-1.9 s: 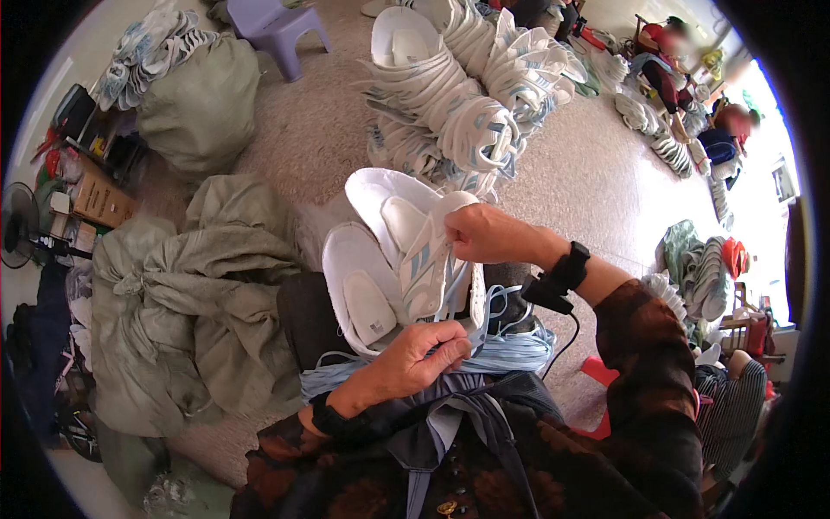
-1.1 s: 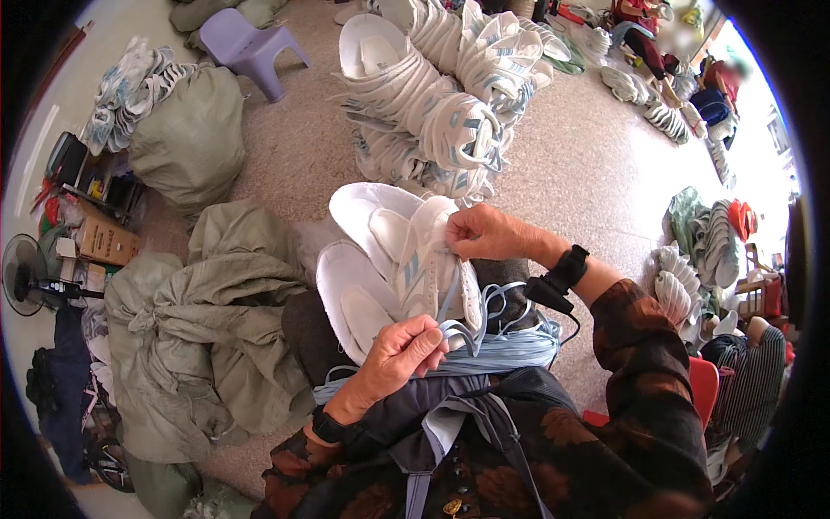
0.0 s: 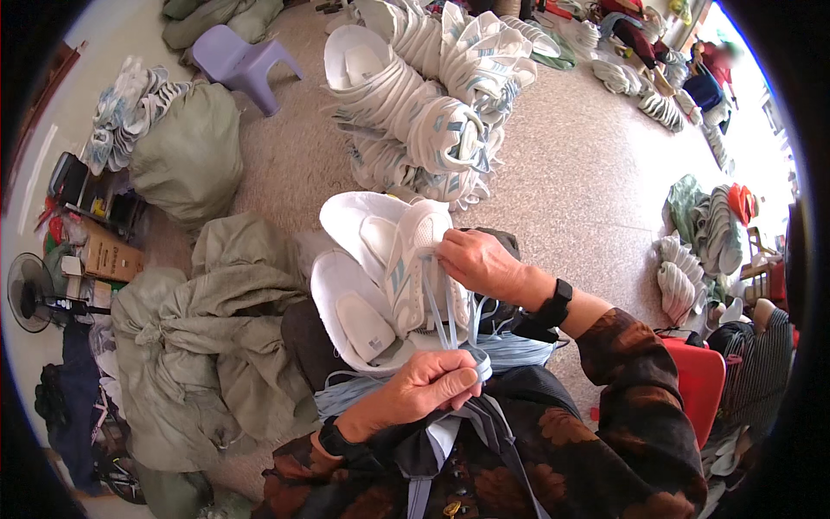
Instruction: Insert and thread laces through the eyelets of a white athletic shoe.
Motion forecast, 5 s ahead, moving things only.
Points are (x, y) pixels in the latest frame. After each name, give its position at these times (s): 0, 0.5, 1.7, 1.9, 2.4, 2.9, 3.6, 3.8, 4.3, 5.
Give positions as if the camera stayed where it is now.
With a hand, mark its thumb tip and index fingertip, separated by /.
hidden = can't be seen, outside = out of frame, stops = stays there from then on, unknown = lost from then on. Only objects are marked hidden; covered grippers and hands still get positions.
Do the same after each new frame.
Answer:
white athletic shoe with blue stripes: (428, 267) (431, 266) (431, 278) (425, 276) (438, 279) (450, 276) (437, 280) (442, 284) (442, 285) (452, 283)
light blue shoelace: (449, 327) (454, 325) (442, 347) (445, 351) (438, 313) (446, 303) (436, 284) (444, 284) (446, 278) (470, 274)
left hand: (473, 373)/(478, 390) (470, 363)/(479, 379) (481, 410)/(476, 409) (502, 424)/(497, 416) (416, 316)/(420, 316) (460, 324)/(450, 328) (323, 342)/(332, 347) (277, 357)/(286, 359) (210, 390)/(214, 389) (255, 364)/(259, 364)
right hand: (448, 263)/(448, 256) (446, 222)/(453, 211) (461, 300)/(459, 303) (438, 286)/(428, 296) (441, 337)/(426, 339) (436, 378)/(425, 365) (527, 318)/(526, 329) (600, 275)/(593, 294) (692, 281)/(688, 290) (705, 314)/(700, 314)

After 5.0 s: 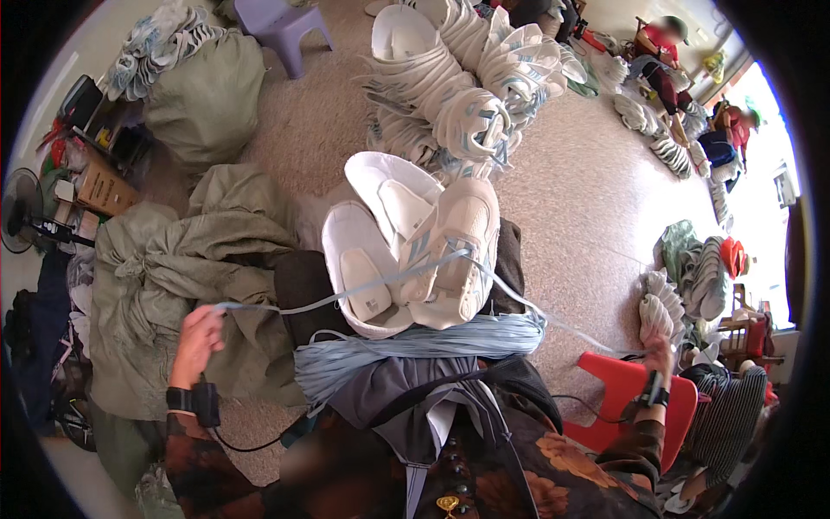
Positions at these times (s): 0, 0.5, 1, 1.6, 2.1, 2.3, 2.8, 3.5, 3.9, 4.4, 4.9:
light blue shoelace: (458, 254) (445, 257) (443, 262) (445, 259) (447, 257) (444, 256) (437, 251) (427, 255) (431, 251) (424, 252) (413, 258)
left hand: (225, 323)/(228, 324) (393, 251)/(402, 245) (409, 243)/(414, 242) (422, 247)/(420, 240) (427, 245)/(422, 240) (430, 271)/(422, 266) (458, 291)/(448, 253) (462, 295)/(452, 254) (445, 277)/(456, 253) (459, 264)/(459, 265) (338, 331)/(335, 327)
right hand: (675, 330)/(670, 330) (506, 281)/(500, 290) (503, 297)/(498, 300) (474, 283)/(464, 288) (486, 284)/(480, 287) (486, 279)/(480, 282) (477, 263)/(478, 263) (463, 262)/(469, 261) (466, 260)/(478, 268) (472, 274)/(480, 272) (470, 260)/(474, 241)

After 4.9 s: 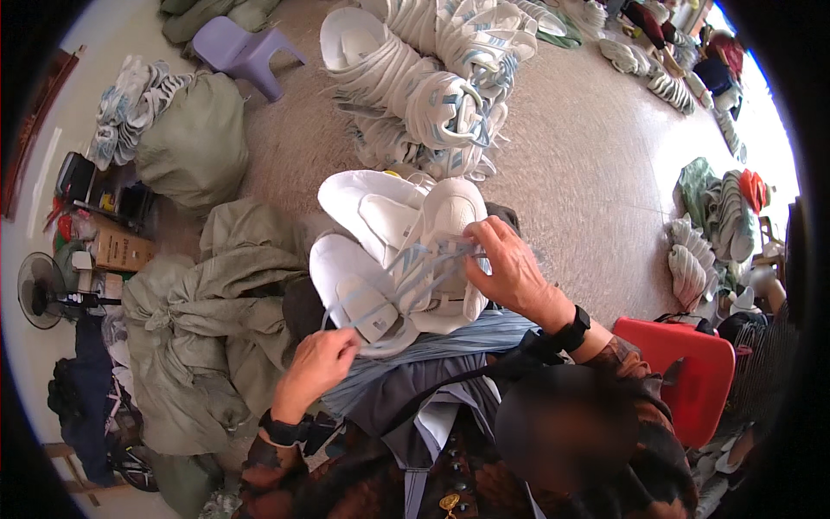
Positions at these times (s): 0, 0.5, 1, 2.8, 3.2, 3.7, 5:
light blue shoelace: (415, 266) (449, 257) (449, 259) (417, 276) (411, 274) (411, 269) (447, 255)
left hand: (354, 345)/(352, 341) (440, 266)/(441, 253) (443, 267)/(442, 252) (351, 342)/(350, 342) (305, 426)/(300, 424) (332, 423)/(325, 416) (418, 260)/(414, 253)
right hand: (473, 261)/(475, 239) (470, 264)/(472, 253) (470, 271)/(472, 261) (482, 278)/(486, 272) (477, 273)/(476, 256) (468, 273)/(469, 252) (531, 280)/(537, 278)

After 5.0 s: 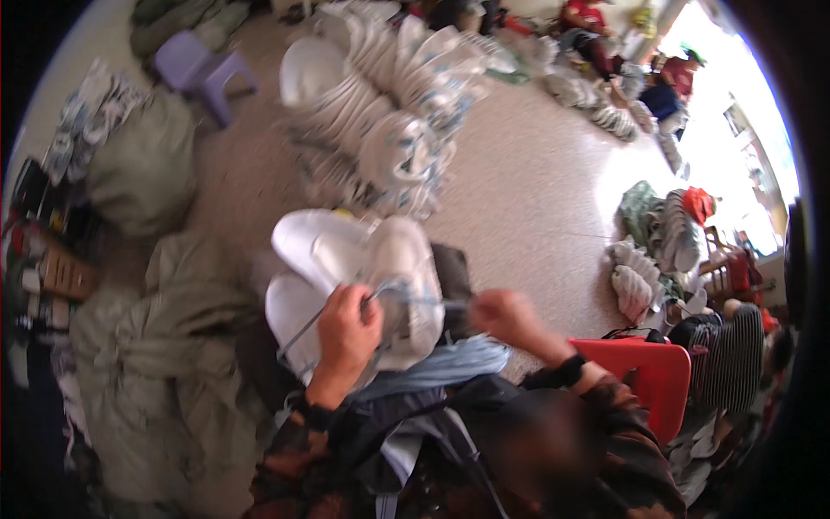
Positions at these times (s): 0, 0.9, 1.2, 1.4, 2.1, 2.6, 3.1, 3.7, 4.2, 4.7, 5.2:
white athletic shoe with blue stripes: (402, 289) (402, 295) (399, 295) (399, 295) (413, 296) (431, 300) (425, 298) (421, 297) (420, 297) (421, 296) (414, 295)
light blue shoelace: (402, 296) (406, 297) (398, 299) (396, 299) (410, 297) (439, 317) (431, 307) (418, 307) (416, 299) (425, 310) (421, 305)
left hand: (374, 301)/(371, 294) (383, 301)/(385, 298) (373, 316)/(378, 334) (357, 331)/(359, 334) (388, 290)/(389, 281) (406, 318)/(405, 309) (400, 314)/(402, 289) (397, 304)/(397, 285) (398, 310)/(398, 289) (416, 316)/(418, 310) (414, 311)/(413, 305)
right hand: (484, 316)/(489, 314) (420, 310)/(426, 300) (420, 311)/(427, 306) (423, 310)/(432, 308) (438, 313)/(449, 310) (535, 332)/(540, 333) (488, 317)/(491, 311) (442, 339)/(445, 339) (438, 315)/(439, 304) (426, 357)/(444, 345) (414, 353)/(436, 342)

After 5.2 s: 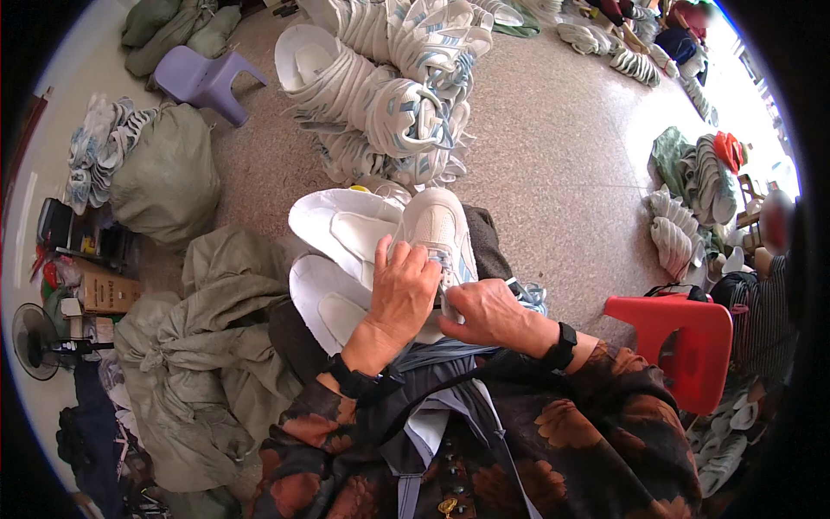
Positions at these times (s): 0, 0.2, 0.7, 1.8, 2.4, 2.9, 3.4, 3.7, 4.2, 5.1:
white athletic shoe with blue stripes: (436, 261) (438, 262) (441, 261) (418, 260) (426, 257) stops
light blue shoelace: (444, 270) (445, 268) (449, 268) (395, 269) (425, 253) (424, 252) (418, 258) stops
left hand: (437, 277)/(435, 271) (439, 278)/(435, 275) (441, 270)/(436, 269) (183, 280)/(187, 270) (453, 284)/(442, 269) (450, 286)/(438, 264) (450, 287)/(444, 264) (451, 286)/(445, 263) (452, 289)/(447, 265) (434, 284)/(444, 265)
right hand: (441, 321)/(463, 308) (447, 323)/(465, 316) (450, 325)/(470, 315) (513, 270)/(514, 288) (682, 232)/(677, 236) (658, 237)/(648, 229) (474, 266)/(469, 268) (479, 265)/(470, 260) (469, 265)/(468, 260) (448, 276)/(467, 272)

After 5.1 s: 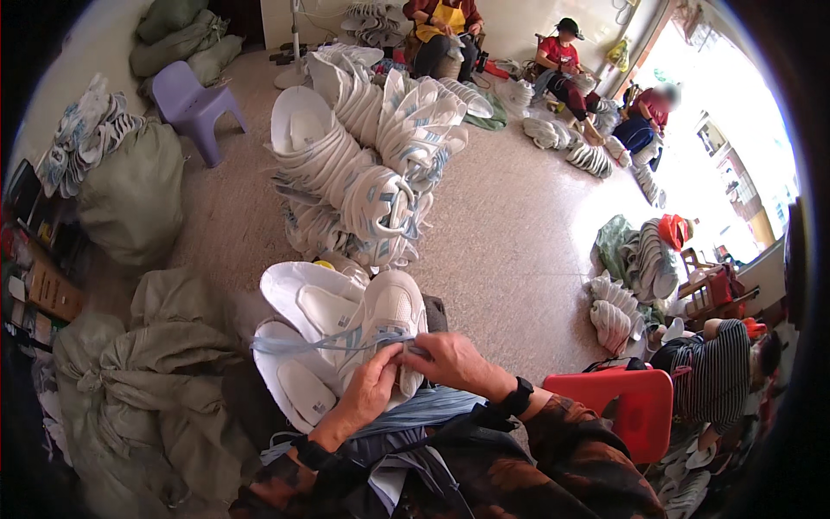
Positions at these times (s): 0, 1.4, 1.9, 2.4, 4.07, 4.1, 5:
left hand: (392, 361)/(401, 346) (376, 370)/(376, 348) (382, 359)/(384, 346) (380, 357)/(380, 353) (341, 360)/(347, 348) (334, 361)/(339, 349) (321, 347)/(324, 341)
right hand: (406, 355)/(422, 352) (412, 360)/(415, 355) (397, 382)/(413, 369) (410, 376)/(419, 368) (390, 315)/(392, 316) (402, 306)/(400, 310) (528, 281)/(520, 279)

